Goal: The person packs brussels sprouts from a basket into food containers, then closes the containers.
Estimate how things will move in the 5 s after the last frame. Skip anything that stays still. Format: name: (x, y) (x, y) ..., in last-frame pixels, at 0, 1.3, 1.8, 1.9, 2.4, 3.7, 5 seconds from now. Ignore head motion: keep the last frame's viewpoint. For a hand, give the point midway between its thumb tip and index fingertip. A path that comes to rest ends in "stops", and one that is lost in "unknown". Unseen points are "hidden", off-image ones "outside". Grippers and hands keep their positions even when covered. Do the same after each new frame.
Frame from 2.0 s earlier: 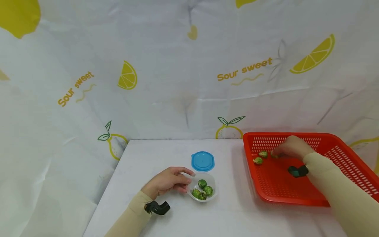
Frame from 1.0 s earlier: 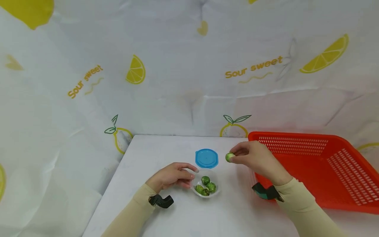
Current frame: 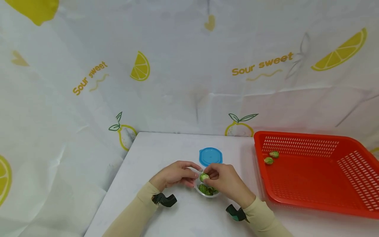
pale green brussels sprout: (269, 161) (269, 161) (269, 161) (269, 161) (269, 161) (267, 160) (280, 157)
right hand: (208, 179) (218, 174) (263, 157) (272, 154) (275, 157) (270, 161) (282, 159)

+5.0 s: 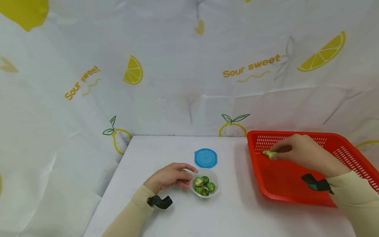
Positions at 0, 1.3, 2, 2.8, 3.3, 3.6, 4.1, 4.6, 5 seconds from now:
pale green brussels sprout: (272, 155) (208, 174) (207, 177) stops
right hand: (274, 157) (211, 176) (211, 176) (226, 166) (261, 153) (269, 152) (277, 152) stops

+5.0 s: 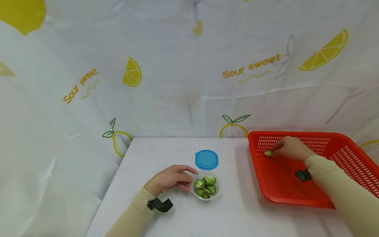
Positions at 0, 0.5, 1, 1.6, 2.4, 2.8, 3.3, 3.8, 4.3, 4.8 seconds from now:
small oval brussels sprout: (268, 153) (267, 155) (267, 155) (269, 155) (260, 154) (225, 161) (209, 178) (210, 185) (211, 189) (211, 189)
left hand: (199, 178) (199, 177) (199, 178) (199, 177) (199, 177) (198, 176) (198, 176) (198, 176) (198, 176) (196, 171)
right hand: (277, 154) (274, 155) (274, 156) (276, 157) (263, 157) (231, 165) (215, 179) (215, 188) (216, 185) (218, 159)

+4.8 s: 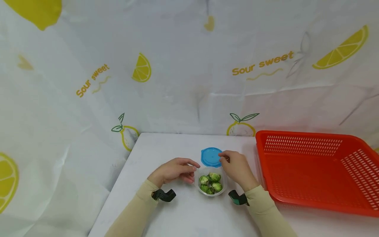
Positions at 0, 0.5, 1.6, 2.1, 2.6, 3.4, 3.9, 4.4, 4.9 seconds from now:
blue plastic lid: (211, 157) (213, 157) (210, 151) (208, 165) (208, 173) (210, 179) (210, 179) (210, 177) (209, 175)
left hand: (202, 168) (205, 155) (201, 150) (198, 162) (199, 170) (202, 176) (202, 176) (202, 174) (202, 172)
right hand: (225, 157) (230, 158) (228, 149) (228, 167) (227, 172) (228, 177) (228, 173) stops

